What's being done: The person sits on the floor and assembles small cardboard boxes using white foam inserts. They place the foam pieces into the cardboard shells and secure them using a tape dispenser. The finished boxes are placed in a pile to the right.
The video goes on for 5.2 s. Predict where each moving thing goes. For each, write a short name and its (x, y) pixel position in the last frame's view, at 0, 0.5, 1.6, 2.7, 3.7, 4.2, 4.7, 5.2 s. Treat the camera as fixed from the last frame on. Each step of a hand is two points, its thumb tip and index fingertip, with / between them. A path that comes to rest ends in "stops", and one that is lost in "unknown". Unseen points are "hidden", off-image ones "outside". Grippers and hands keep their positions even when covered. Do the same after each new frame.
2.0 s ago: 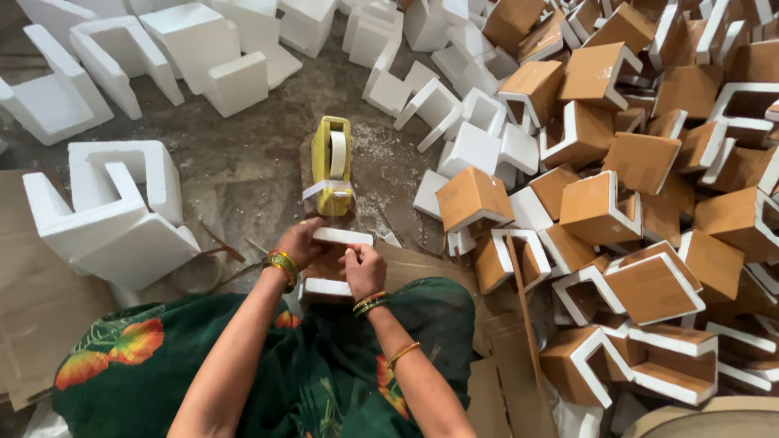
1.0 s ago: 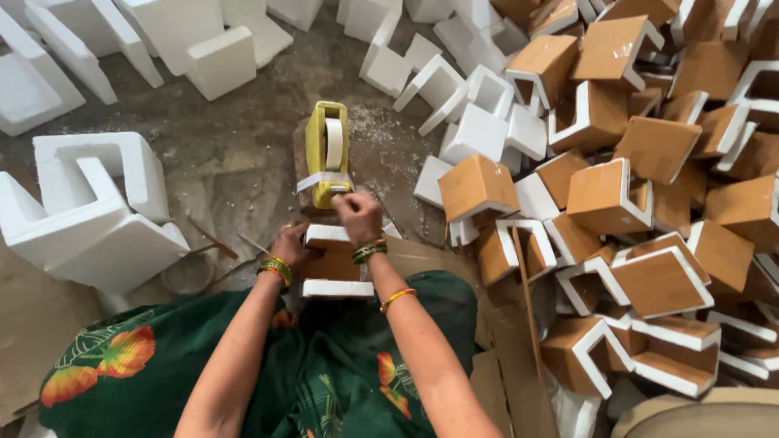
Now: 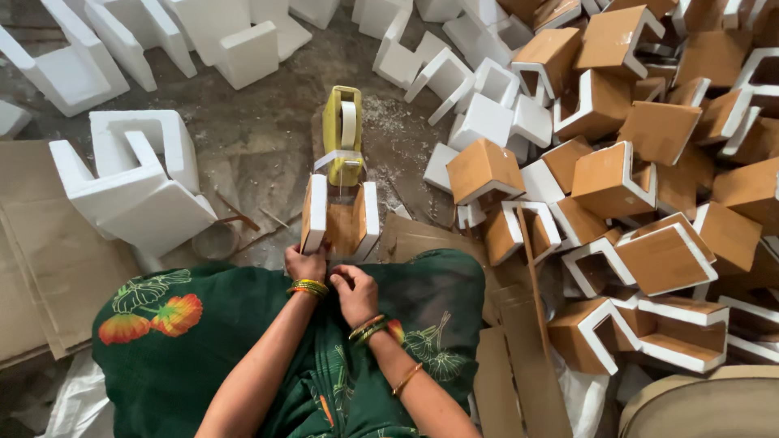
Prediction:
cardboard-covered U-shaped foam box: (341, 219) (337, 219) (353, 220) (355, 231) (372, 279) (370, 312) (359, 287) hidden
left hand: (323, 242)/(300, 244) (328, 239)/(326, 245) (338, 242)/(325, 242) (329, 251)/(311, 241) (336, 273)/(336, 247) (341, 288)/(356, 278) (331, 277)/(336, 256) (326, 264)/(317, 249)
right hand: (333, 279)/(335, 273) (340, 266)/(340, 266) (395, 233)/(394, 207) (353, 167)/(343, 176) (383, 213)/(372, 221) (393, 285)/(383, 266) (393, 273)/(386, 240) (740, 144)/(730, 135)

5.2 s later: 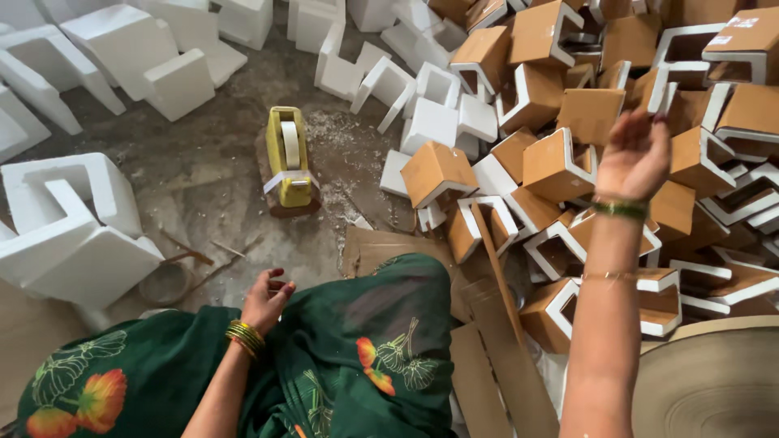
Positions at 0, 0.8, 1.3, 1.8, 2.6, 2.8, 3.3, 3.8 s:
short orange cardboard sheet: (478, 383) (478, 383) (478, 383) (471, 392) (472, 261) (445, 264) (448, 300) (448, 300)
long brown cardboard strip: (497, 270) (497, 270) (493, 189) (486, 163) (486, 163) (486, 163) (494, 167) (399, 205)
bunch of brown cardboard strips: (509, 341) (500, 327) (497, 276) (466, 266) stops
left hand: (291, 285)/(281, 270) (293, 290)/(290, 279) (296, 294)/(294, 282) (298, 292)/(296, 281) (301, 297)/(297, 285) (307, 296)/(305, 284) (302, 288)/(300, 279) (258, 260)/(273, 247)
right hand: (658, 124)/(649, 116) (493, 362)/(534, 338) (518, 292)/(545, 311) (454, 364)/(478, 337) (513, 245)/(468, 218) (481, 232)/(438, 217) (503, 214)/(515, 202) (495, 226)/(502, 210)

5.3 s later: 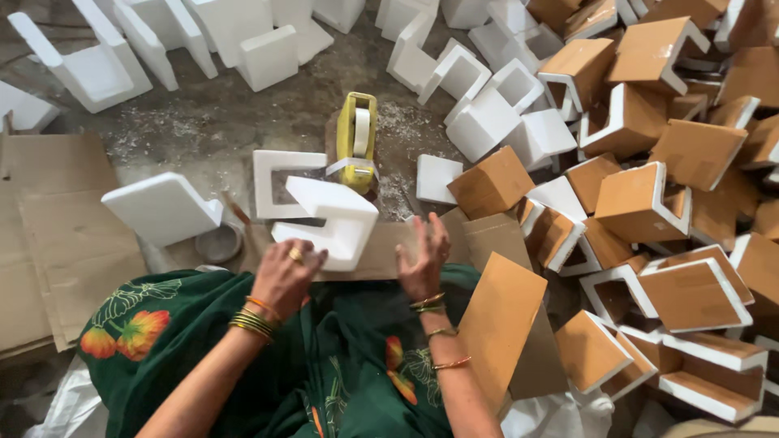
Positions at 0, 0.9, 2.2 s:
long brown cardboard strip: (365, 249) (334, 252) (367, 237)
white U-shaped foam insert: (326, 223) (357, 239) (345, 240)
left hand: (309, 267)/(323, 250) (279, 253)/(252, 228) (310, 242)/(306, 237)
right hand: (401, 248)/(415, 220) (336, 277)/(352, 259) (322, 278)/(330, 265)

